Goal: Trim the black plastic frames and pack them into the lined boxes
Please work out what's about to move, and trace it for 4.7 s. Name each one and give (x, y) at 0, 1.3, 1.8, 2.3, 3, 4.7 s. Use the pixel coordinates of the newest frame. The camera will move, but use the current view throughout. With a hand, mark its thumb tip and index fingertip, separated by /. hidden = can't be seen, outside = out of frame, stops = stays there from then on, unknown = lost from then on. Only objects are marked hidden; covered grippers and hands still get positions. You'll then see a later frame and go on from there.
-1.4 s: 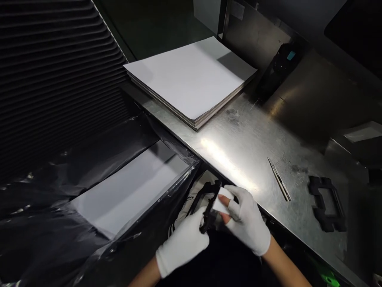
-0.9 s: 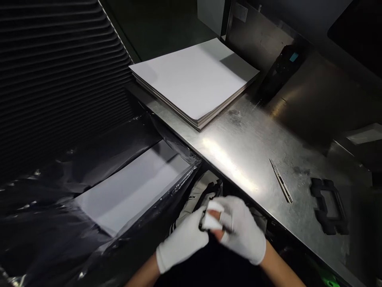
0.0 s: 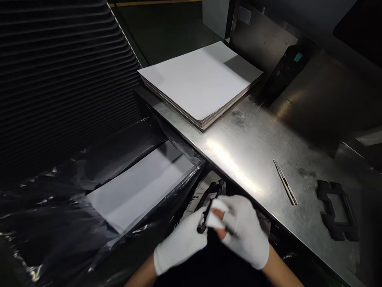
black plastic frame: (205, 215) (169, 175) (171, 176) (175, 175) (182, 172) (184, 168)
black plastic frame: (337, 210) (337, 210) (337, 210) (337, 210) (337, 210) (203, 212)
white sponge block: (217, 215) (258, 190) (258, 190) (259, 189) (243, 169) (232, 115)
left hand: (211, 235)/(215, 226) (168, 173)/(163, 167) (173, 172)/(168, 170) unknown
right hand: (220, 226)/(215, 210) (258, 195)/(261, 184) (257, 194)/(261, 184) (256, 194)/(261, 184) (239, 169)/(247, 163) (290, 190)/(284, 189)

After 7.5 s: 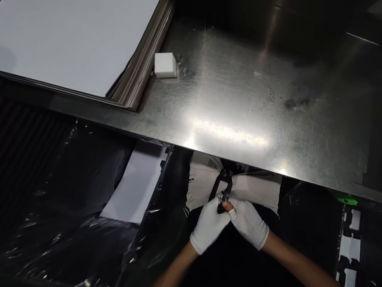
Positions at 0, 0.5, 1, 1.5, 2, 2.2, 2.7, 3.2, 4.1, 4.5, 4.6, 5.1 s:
slim metal trimming knife: (227, 202) (230, 198) (232, 210) (231, 209) (231, 208) (230, 210) (228, 208) (227, 205) (229, 201) stops
left hand: (229, 206)/(227, 211) (231, 205)/(229, 210) (228, 212)/(224, 210) (228, 209)/(221, 211) (227, 210)/(223, 211) (227, 212)/(226, 211) (227, 212)/(227, 214) (227, 209)/(226, 212) (226, 208)/(227, 210) (226, 208)/(227, 211) (225, 207)/(227, 209) (225, 206)/(227, 204)
right hand: (223, 202)/(223, 211) (228, 197)/(229, 209) (232, 210)/(237, 222) (229, 209)/(235, 219) (229, 209)/(235, 220) (228, 209)/(233, 221) (226, 207)/(229, 219) (224, 205)/(226, 215) (227, 200)/(227, 209) (225, 201)/(226, 211) (225, 201)/(225, 209) (226, 201)/(227, 207)

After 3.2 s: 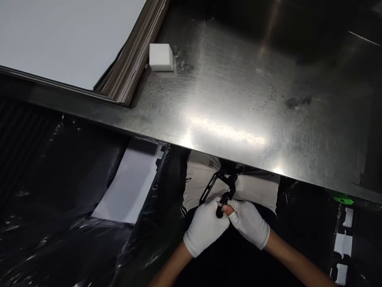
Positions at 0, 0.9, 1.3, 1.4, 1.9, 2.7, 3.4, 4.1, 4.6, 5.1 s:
black plastic frame: (218, 191) (218, 189) (218, 189) (218, 188) (216, 188) (212, 191) (211, 186) stops
slim metal trimming knife: (226, 206) (228, 202) (227, 202) (226, 201) (227, 202) (230, 195) (232, 192) (234, 193) (232, 193) (232, 196)
left hand: (226, 210)/(225, 213) (225, 208)/(226, 211) (224, 208)/(225, 211) (223, 208)/(225, 209) (223, 206)/(225, 204) (224, 201)/(222, 202) stops
right hand: (223, 205)/(225, 215) (226, 200)/(225, 210) (224, 202)/(224, 211) (224, 202)/(223, 210) (224, 202)/(225, 207) (225, 197)/(228, 199) (225, 192)/(225, 196) (226, 193)/(226, 197) (224, 194)/(223, 196) (222, 195)/(224, 198)

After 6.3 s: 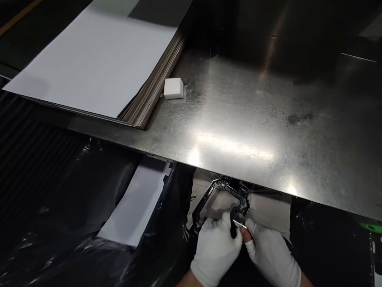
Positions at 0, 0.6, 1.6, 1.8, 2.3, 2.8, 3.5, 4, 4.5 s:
black plastic frame: (220, 207) (219, 210) (225, 207) (226, 208) (229, 208) (236, 208) (215, 218) (215, 205) (218, 190)
slim metal trimming knife: (242, 226) (243, 222) (255, 214) (257, 214) (259, 217) (243, 223) (265, 218) (287, 214) (310, 164)
left hand: (231, 227)/(230, 224) (233, 223)/(228, 229) (246, 231)/(231, 200) (247, 233)/(231, 198) (242, 231)/(238, 200) (241, 235)/(243, 233) (185, 252)/(194, 249) (219, 236)/(215, 240) (227, 215)/(226, 215)
right hand: (242, 227)/(246, 235) (244, 224)/(246, 234) (254, 218)/(257, 228) (256, 219)/(260, 230) (257, 221)/(263, 234) (243, 225)/(246, 235) (262, 223)/(271, 236) (278, 215)/(280, 225) (300, 155)/(294, 152)

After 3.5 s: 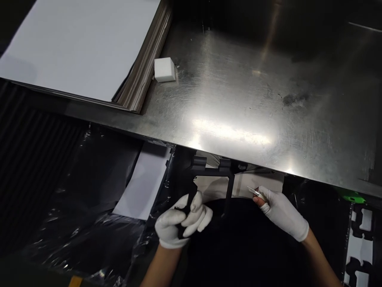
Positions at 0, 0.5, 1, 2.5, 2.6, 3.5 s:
black plastic frame: (210, 191) (211, 181) (213, 169) (206, 164) (204, 164) (199, 157)
slim metal trimming knife: (257, 193) (276, 189) (301, 145) (291, 130) (289, 128) (288, 141)
left hand: (185, 216)/(192, 215) (214, 205)/(211, 209) (222, 190)/(221, 190) (236, 185)/(209, 153) (235, 182)/(206, 150) (234, 162)/(205, 142)
right hand: (254, 196)/(261, 206) (267, 189)/(269, 198) (291, 136)/(287, 134) (285, 129)/(304, 110) (284, 129)/(304, 110) (294, 127)/(296, 119)

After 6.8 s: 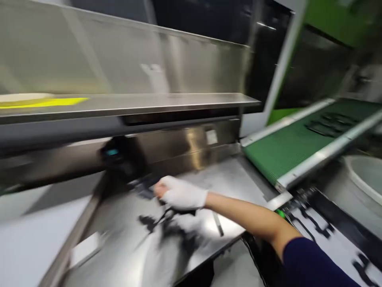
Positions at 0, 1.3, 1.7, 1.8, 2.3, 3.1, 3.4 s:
slim metal trimming knife: (218, 223) (218, 223) (218, 223) (221, 219) outside outside outside
black plastic frame: (149, 188) hidden hidden hidden outside outside outside
black plastic frame: (176, 209) (185, 209) stops
thin black plastic sprue: (156, 221) (373, 157) hidden hidden hidden hidden hidden
right hand: (155, 193)/(166, 198) (374, 170)/(374, 177) (229, 216)/(230, 214) (222, 216)/(224, 210) outside outside outside

